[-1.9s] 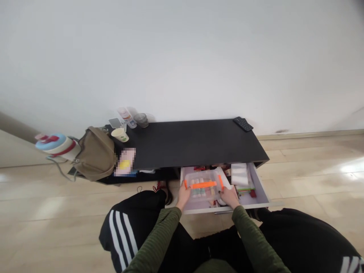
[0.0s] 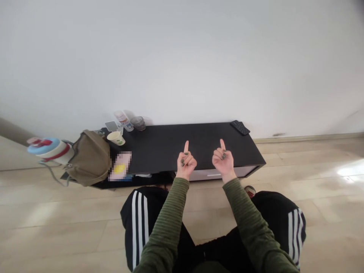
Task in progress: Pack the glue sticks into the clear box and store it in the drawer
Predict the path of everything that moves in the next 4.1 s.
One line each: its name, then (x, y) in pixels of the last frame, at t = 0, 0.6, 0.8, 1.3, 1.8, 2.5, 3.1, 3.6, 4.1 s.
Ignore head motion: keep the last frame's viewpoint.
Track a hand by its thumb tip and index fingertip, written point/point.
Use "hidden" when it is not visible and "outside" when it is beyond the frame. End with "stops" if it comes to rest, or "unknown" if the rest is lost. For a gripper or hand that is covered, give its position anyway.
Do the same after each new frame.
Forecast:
clear plastic box with orange latches: hidden hidden hidden hidden (198, 182) (222, 188) (219, 161) (201, 149) (200, 148)
clear lid with orange handle: hidden hidden hidden hidden (198, 177) (220, 183) (217, 155) (199, 142) (199, 142)
white drawer: (215, 174) (215, 174) (215, 175) (217, 181) (220, 198) (222, 207) (217, 188) (214, 174) (214, 174)
left hand: (188, 154)/(189, 142) (198, 175)/(193, 163) (201, 177)/(193, 164) (200, 174)/(193, 163) (201, 212)/(206, 202) (207, 221)/(207, 214) unknown
right hand: (225, 152)/(226, 139) (210, 179)/(208, 180) (214, 178)/(214, 178) (213, 187)/(214, 187) (212, 183)/(214, 180) (230, 187)/(234, 185) (238, 158)/(237, 154) (215, 146)/(215, 144) (218, 140)/(220, 147)

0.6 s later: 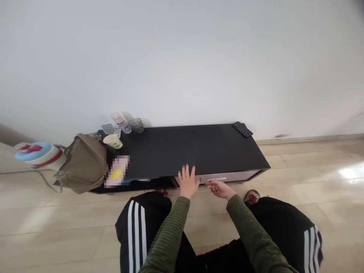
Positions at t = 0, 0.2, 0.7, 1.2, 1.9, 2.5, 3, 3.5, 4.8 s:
clear plastic box with orange latches: hidden hidden hidden (198, 186) (224, 193) (222, 165) (201, 152) stops
clear lid with orange handle: hidden hidden hidden (198, 180) (222, 188) (220, 160) (200, 145) stops
white drawer: (217, 178) (217, 179) (218, 185) (222, 204) (224, 212) (219, 192) (215, 178) stops
left hand: (199, 179)/(193, 167) (202, 181)/(193, 167) (201, 179)/(193, 166) (202, 219)/(207, 208) (209, 229)/(209, 220) unknown
right hand: (211, 183)/(209, 184) (215, 181)/(215, 181) (214, 191)/(215, 191) (213, 187)/(215, 183) (233, 192)/(237, 191) (242, 163)/(241, 158) (217, 149)/(217, 147) (220, 143)/(222, 150) (218, 142)/(217, 144)

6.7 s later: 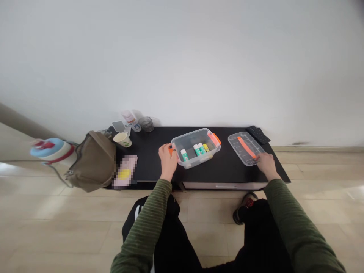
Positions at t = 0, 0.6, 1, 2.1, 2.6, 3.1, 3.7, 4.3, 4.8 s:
green glue stick: (197, 151) (199, 153) (194, 154) (219, 169) (233, 158) (229, 157) stops
green glue stick: (202, 149) (200, 148) (196, 152) (220, 166) (236, 155) (231, 153) (233, 155) stops
yellow glue stick: (206, 148) (206, 148) (206, 148) (206, 148) (206, 148) (206, 148) hidden hidden (185, 151)
white cap: hidden hidden hidden (213, 160) (219, 162) stops
left hand: (173, 152)/(172, 146) (187, 163)/(186, 151) (199, 168)/(201, 164) (212, 163)/(212, 160) (221, 165)/(217, 162) (222, 163)/(219, 153) (215, 175)/(214, 165) unknown
right hand: (260, 163)/(256, 161) (202, 153)/(202, 151) (199, 163)/(199, 157) (221, 167)/(218, 160) (232, 164)/(237, 157) (230, 157)/(234, 155) (202, 144)/(201, 143) (184, 162)/(185, 156) (185, 160)/(187, 150)

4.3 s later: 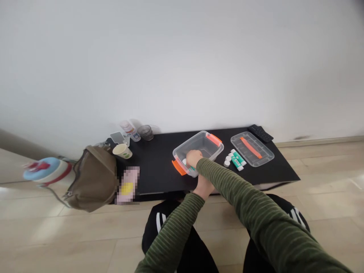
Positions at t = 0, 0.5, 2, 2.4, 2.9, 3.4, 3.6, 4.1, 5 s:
green glue stick: (189, 165) (190, 164) (233, 172) (247, 155) (240, 154) (235, 153) (234, 153) (233, 153) (248, 155)
yellow glue stick: hidden (189, 157) hidden hidden (239, 150) hidden hidden hidden (250, 152)
yellow cap: hidden hidden (228, 163) (222, 164) (226, 165) (224, 163) hidden hidden (220, 161)
right hand: (189, 168)/(189, 161) (190, 166)/(190, 155) (233, 174)/(228, 164) (245, 160)/(244, 153) (237, 156)/(242, 149) (230, 158)/(237, 150) (229, 158)/(235, 151) (231, 160)/(230, 154) (282, 240)/(263, 232)

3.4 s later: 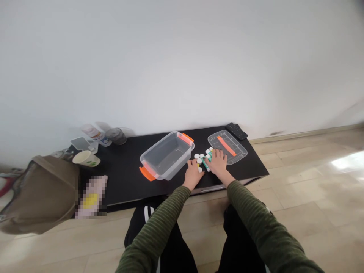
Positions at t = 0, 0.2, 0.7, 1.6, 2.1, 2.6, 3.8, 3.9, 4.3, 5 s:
green glue stick: (212, 152) (210, 153) (209, 154) (205, 159) (205, 159) (209, 157) (198, 162) stops
green glue stick: (209, 156) (207, 158) (207, 160) (206, 165) (206, 165) (210, 164) (200, 163) (200, 162) (202, 162) (200, 165)
yellow cap: (198, 165) hidden hidden (190, 163) stops
white cap: (200, 169) (198, 167) (196, 165) (192, 167) (192, 167) (195, 164) (191, 157) stops
left hand: (203, 172)/(198, 161) (200, 171)/(197, 160) (195, 169)/(195, 157) (172, 239)/(172, 254) (173, 149)/(181, 167) (197, 168)/(197, 163) (192, 157)/(191, 157) (191, 158)/(191, 157) (191, 159)/(189, 157) (195, 161)/(195, 158)
right hand: (206, 158)/(213, 150) (205, 158)/(212, 151) (206, 160)/(205, 154) (224, 247)/(217, 237) (210, 145)/(209, 167) (213, 163)/(215, 163) (204, 168)/(204, 167) (204, 168)/(204, 166) (204, 166)/(201, 159) (203, 171)/(200, 165)

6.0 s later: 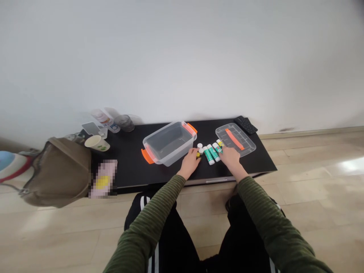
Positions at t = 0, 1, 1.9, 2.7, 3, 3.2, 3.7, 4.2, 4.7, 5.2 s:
left hand: (200, 159)/(200, 150) (201, 150)/(200, 147) (201, 146)/(200, 147) (200, 145)/(201, 142) (199, 149)/(202, 143) (199, 149)/(202, 145) (200, 149)/(201, 143) (198, 150)/(197, 149) (197, 143)/(197, 148) (200, 144)/(200, 145)
right hand: (221, 153)/(223, 152) (215, 153)/(217, 152) (211, 158)/(211, 152) (212, 154)/(213, 154) (215, 153)/(217, 152) (215, 154)/(217, 152) (212, 153)/(213, 152) (207, 156)/(208, 155) (208, 158)/(207, 153) (210, 157)/(207, 150)

